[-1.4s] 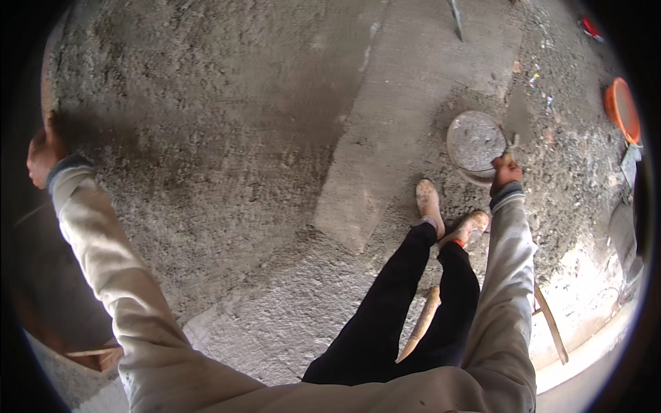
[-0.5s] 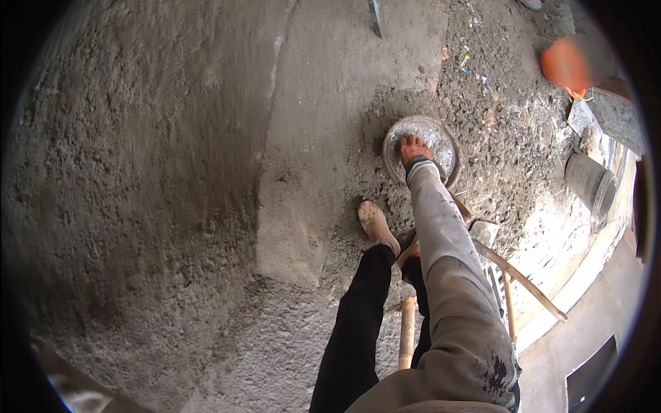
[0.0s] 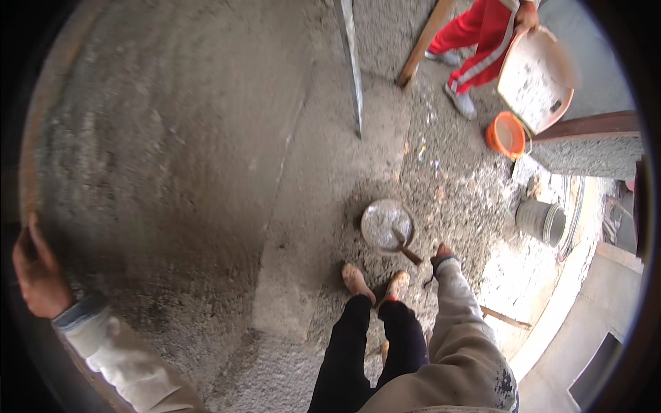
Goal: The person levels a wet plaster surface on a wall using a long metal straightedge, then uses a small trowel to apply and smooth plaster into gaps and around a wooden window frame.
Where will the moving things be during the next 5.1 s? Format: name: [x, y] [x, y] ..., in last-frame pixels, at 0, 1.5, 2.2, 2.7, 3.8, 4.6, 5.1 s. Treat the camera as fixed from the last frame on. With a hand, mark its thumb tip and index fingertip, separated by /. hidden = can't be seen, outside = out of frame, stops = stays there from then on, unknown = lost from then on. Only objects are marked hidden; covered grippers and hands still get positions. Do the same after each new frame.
left hand: [31, 215]/[25, 218] [60, 204]/[58, 200] [220, 65]/[265, 66] outside outside outside/[142, 21] outside

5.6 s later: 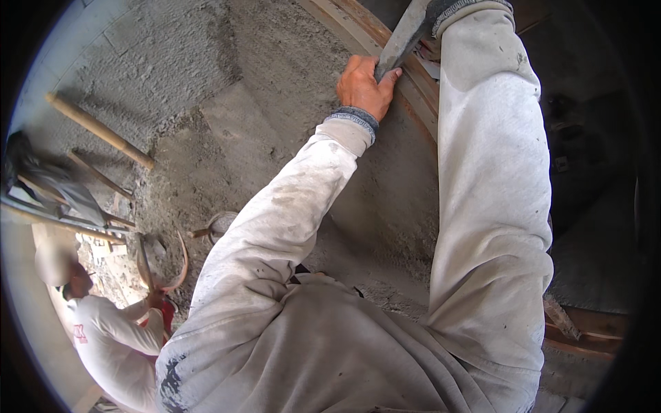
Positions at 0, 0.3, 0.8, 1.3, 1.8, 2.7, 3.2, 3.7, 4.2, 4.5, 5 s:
long metal straightedge: [405, 36] [463, 65] [513, 204] [426, 25] outside outside outside outside outside outside hidden
left hand: [399, 77]/[380, 66] [388, 158]/[377, 145] [400, 210]/[407, 220] [329, 94]/[339, 101] [311, 70]/[319, 76] [279, 29]/[285, 31] [285, 35]/[290, 39] [273, 19]/[278, 22] [246, 8]/[252, 11] [261, 15]/[268, 19] [262, 21]/[268, 26]

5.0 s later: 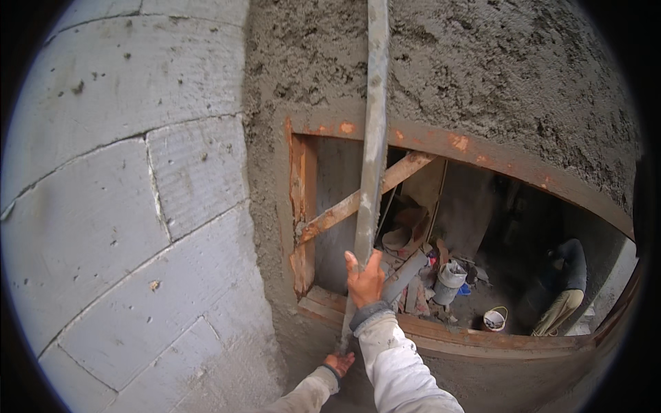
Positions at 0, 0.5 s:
long metal straightedge: [373, 165] [361, 124]
left hand: [337, 352]/[344, 353] [362, 320]/[355, 309]
right hand: [356, 255]/[375, 251] [356, 241]/[374, 244]

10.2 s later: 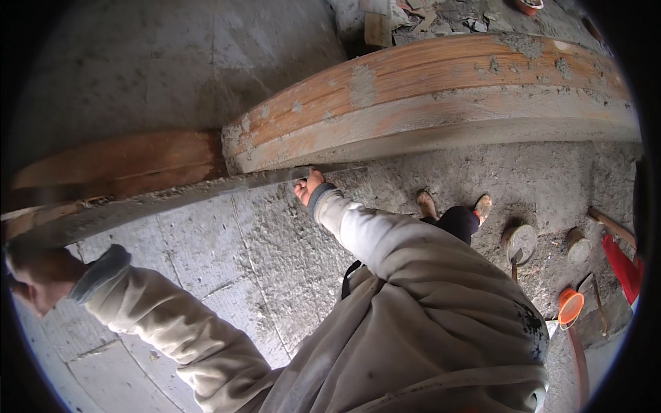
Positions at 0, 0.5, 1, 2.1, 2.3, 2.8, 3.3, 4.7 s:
long metal straightedge: [155, 203] [157, 207] [152, 199] [198, 156] [172, 184] outside hidden [555, 67]
right hand: [313, 168]/[305, 174] [309, 171]/[302, 178] [319, 165]/[313, 167] [404, 147]/[394, 149] [351, 158]/[345, 160] [494, 126]/[482, 131] unknown

